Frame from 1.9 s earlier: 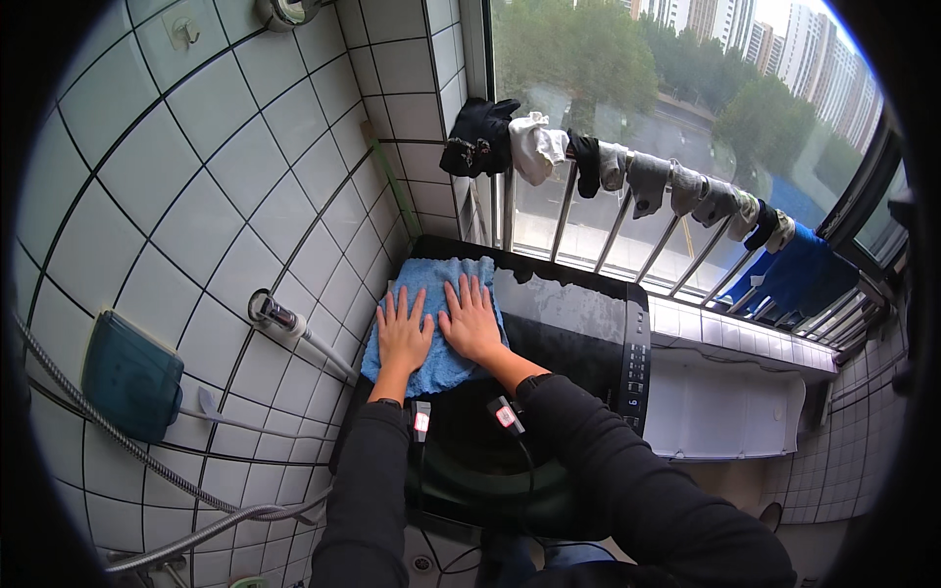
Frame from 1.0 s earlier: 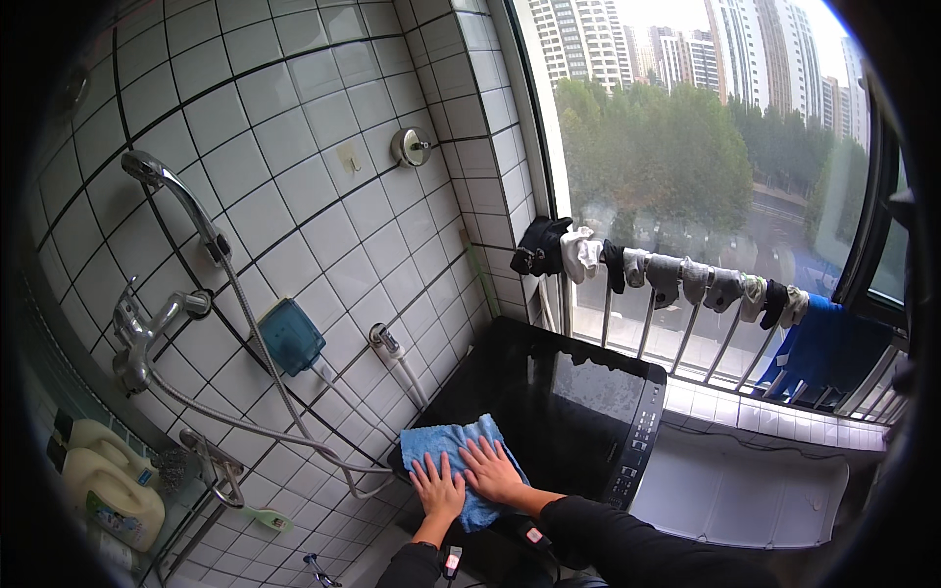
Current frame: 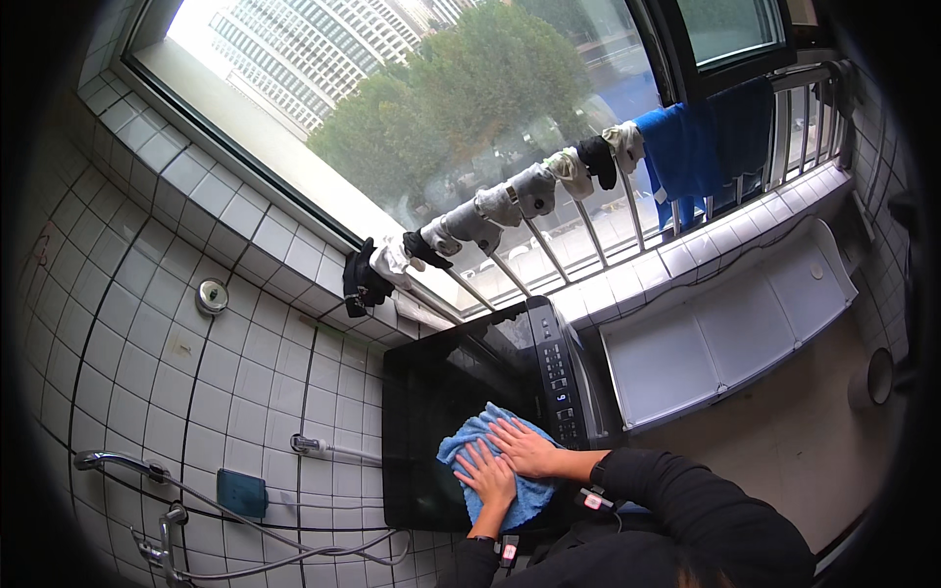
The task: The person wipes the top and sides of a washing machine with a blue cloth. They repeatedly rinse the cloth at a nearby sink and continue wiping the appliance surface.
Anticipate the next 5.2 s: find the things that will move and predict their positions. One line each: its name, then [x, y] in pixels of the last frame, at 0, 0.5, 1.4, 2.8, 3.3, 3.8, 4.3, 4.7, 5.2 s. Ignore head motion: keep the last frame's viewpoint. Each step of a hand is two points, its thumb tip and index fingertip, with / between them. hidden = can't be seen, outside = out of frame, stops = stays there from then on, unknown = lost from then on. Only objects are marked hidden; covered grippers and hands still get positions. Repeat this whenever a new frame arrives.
blue cleaning cloth: [500, 463] [488, 401] [497, 369] [474, 496] [408, 481] [446, 504] [473, 503] [421, 430] [412, 430]
left hand: [500, 458]/[478, 441] [485, 394]/[472, 371] [493, 364]/[480, 344] [500, 478]/[479, 466] [410, 467]/[389, 454] [464, 498]/[445, 478] [498, 502]/[481, 477] [428, 412]/[407, 402] [419, 417]/[403, 402]
right hand: [501, 457]/[487, 434] [488, 391]/[483, 366] [497, 363]/[498, 338] [501, 473]/[489, 456] [508, 467]/[500, 441] [508, 476]/[503, 441] [511, 469]/[503, 442] stops

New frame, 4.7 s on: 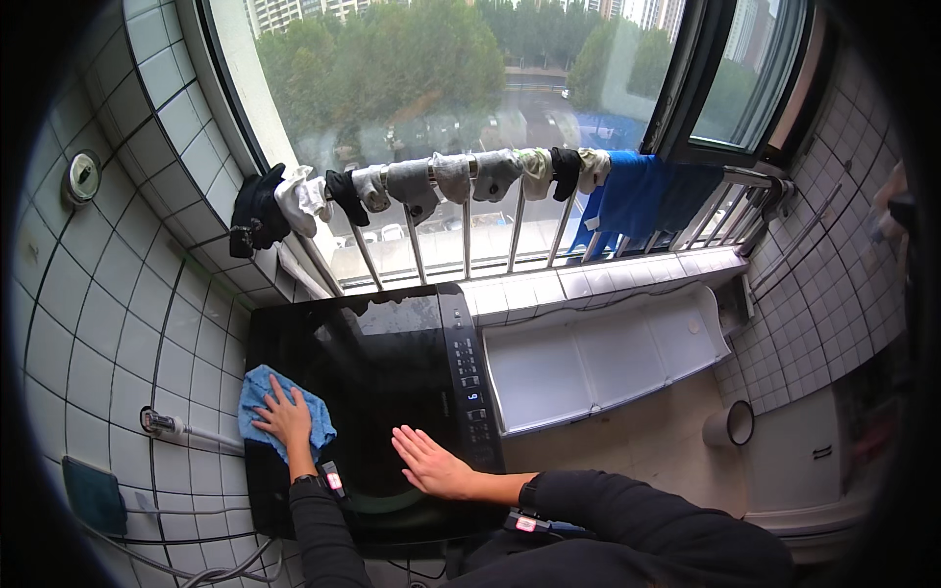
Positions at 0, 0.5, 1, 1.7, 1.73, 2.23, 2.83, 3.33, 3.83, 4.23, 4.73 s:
blue cleaning cloth: [284, 413] [273, 412] [363, 401] [386, 325] [391, 329] [477, 506] [394, 511] [322, 471] [386, 444] [408, 473] [420, 454]
left hand: [293, 392]/[269, 376] [283, 396]/[264, 375] [387, 412]/[395, 385] [414, 316]/[412, 290] [420, 324]/[420, 297] [499, 533]/[518, 509] [408, 504]/[384, 481] [342, 459]/[318, 440] [418, 434]/[399, 408] [322, 473]/[298, 459] [323, 473]/[298, 460]
right hand: [404, 470]/[395, 438] [407, 473]/[395, 442] [409, 475]/[393, 449] [414, 480]/[399, 465] [422, 478]/[408, 464] [497, 411]/[485, 404] [438, 470]/[409, 455] [433, 460]/[418, 439] [435, 411]/[423, 396] [407, 488]/[375, 473] [427, 459]/[388, 462]

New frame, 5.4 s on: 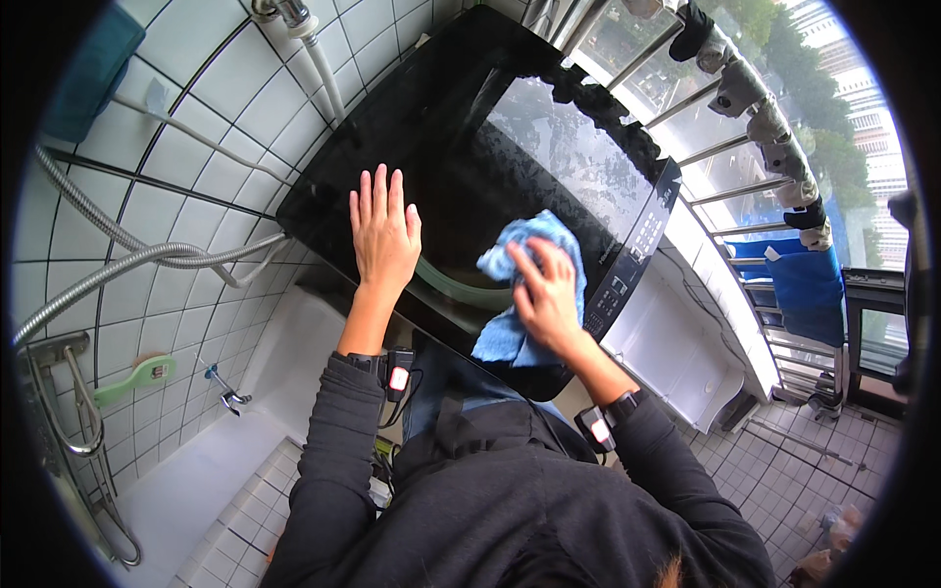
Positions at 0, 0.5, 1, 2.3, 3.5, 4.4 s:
blue cleaning cloth: [534, 288] [554, 250] [554, 249] [564, 190] [587, 145] [484, 272]
left hand: [422, 213]/[399, 172] [484, 247]/[465, 162] [493, 239]/[484, 157] [423, 179]/[399, 144] [404, 177]/[391, 152] [496, 256]/[487, 218]
right hand: [523, 286]/[515, 249] [551, 240]/[555, 201] [548, 241]/[553, 200] [537, 171]/[554, 142] [561, 132]/[573, 107] [499, 276]/[509, 239]

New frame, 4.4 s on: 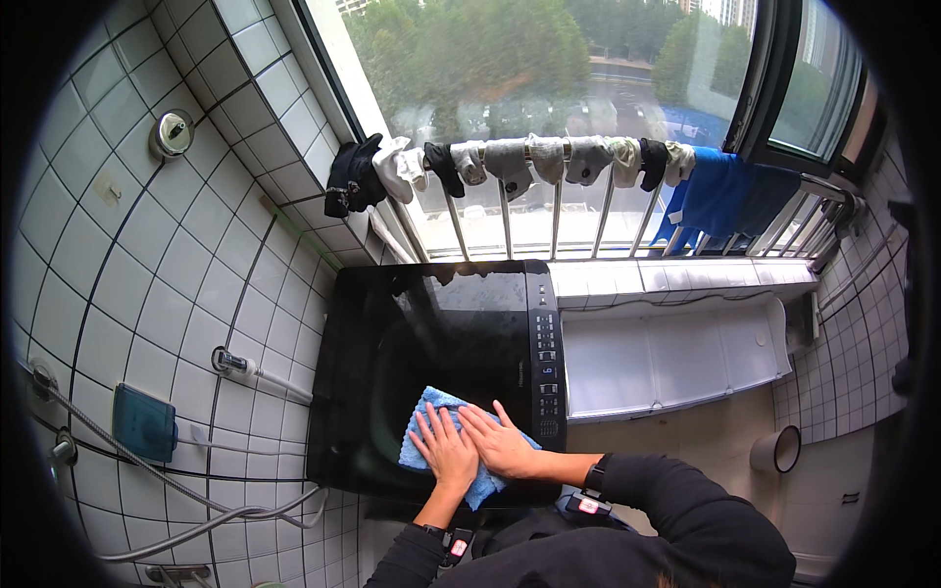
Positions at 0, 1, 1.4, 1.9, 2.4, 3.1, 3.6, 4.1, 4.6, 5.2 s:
blue cleaning cloth: [463, 444] [476, 301] [444, 428] [419, 422] [450, 288] [383, 327] [364, 390] [365, 448] [384, 469] [394, 396]
left hand: [466, 428]/[442, 408] [482, 285]/[479, 265] [452, 426]/[438, 399] [437, 396]/[397, 384] [481, 267]/[464, 253] [399, 314]/[389, 296] [384, 378]/[371, 358] [371, 436]/[353, 417] [393, 455]/[369, 438] [405, 387]/[390, 365]
right hand: [472, 441]/[462, 413] [481, 290]/[486, 268] [456, 437]/[447, 408] [459, 398]/[449, 372] [459, 406]/[451, 378] [469, 397]/[456, 370] [462, 396]/[455, 371] [455, 396]/[450, 372] [450, 395]/[445, 372] [459, 390]/[456, 356]

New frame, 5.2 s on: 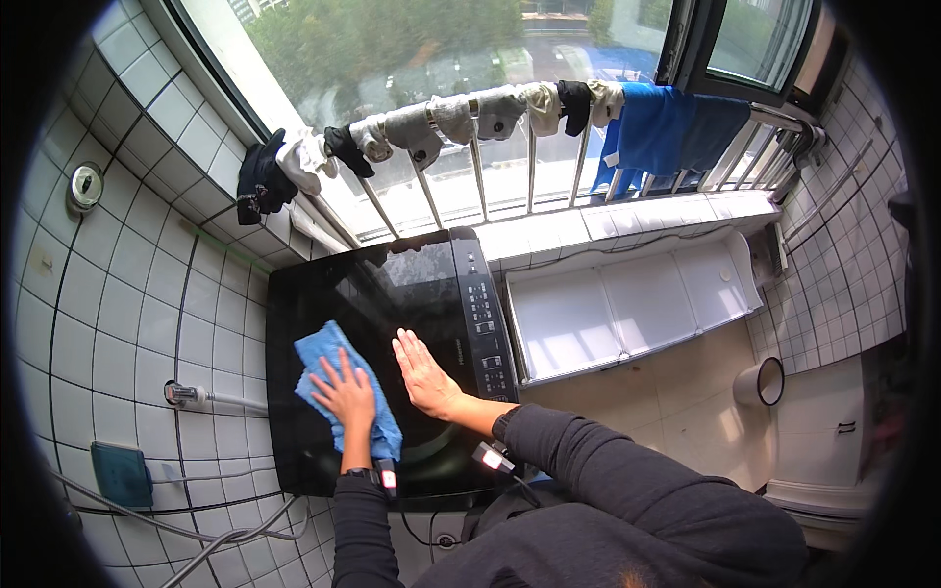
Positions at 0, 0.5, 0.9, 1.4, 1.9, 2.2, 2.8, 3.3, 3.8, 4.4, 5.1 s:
blue cleaning cloth: [347, 391] [338, 344] [313, 329] [331, 305] [414, 282] [359, 299] [422, 305] [343, 408] [350, 342] [336, 372] [347, 457]
left hand: [355, 380]/[337, 361] [354, 333]/[342, 314] [320, 306]/[308, 290] [342, 284]/[328, 267] [439, 272]/[440, 247] [387, 284]/[381, 258] [455, 310]/[460, 282] [366, 410]/[355, 385] [368, 329]/[364, 300] [351, 365]/[346, 333] [354, 449]/[338, 422]
right hand: [406, 375]/[395, 341] [417, 378]/[403, 349] [415, 378]/[405, 352] [425, 386]/[413, 353] [426, 380]/[413, 356] [425, 389]/[406, 370] [435, 383]/[423, 377] [431, 374]/[412, 350] [420, 380]/[412, 343] stops

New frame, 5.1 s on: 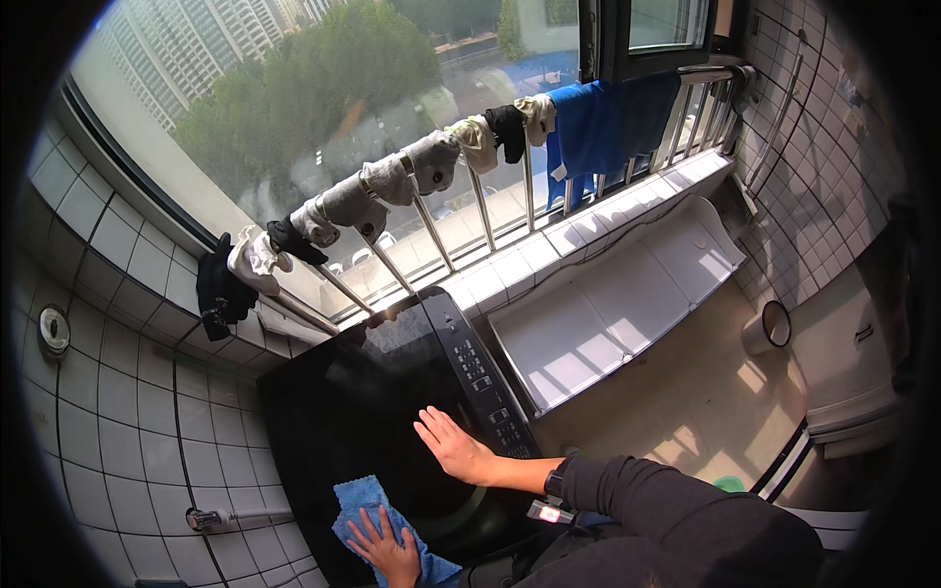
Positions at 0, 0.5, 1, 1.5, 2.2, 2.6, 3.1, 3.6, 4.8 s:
blue cleaning cloth: [385, 538] [364, 560] [351, 554] [427, 527] [400, 440] [436, 498] [364, 418] hidden hidden
left hand: [390, 529]/[366, 508] [350, 541]/[326, 539] [340, 530]/[313, 523] [444, 513]/[406, 499] [401, 414]/[367, 403] [447, 481]/[414, 481] [364, 405]/[339, 402] [391, 545]/[371, 560] [366, 515]/[353, 524]
right hand: [437, 446]/[418, 421] [432, 451]/[413, 425] [428, 457]/[410, 429] [433, 453]/[416, 429] [373, 374]/[353, 354] [371, 381]/[351, 358] [370, 383]/[352, 361] [372, 382]/[349, 358] [365, 387]/[344, 364]

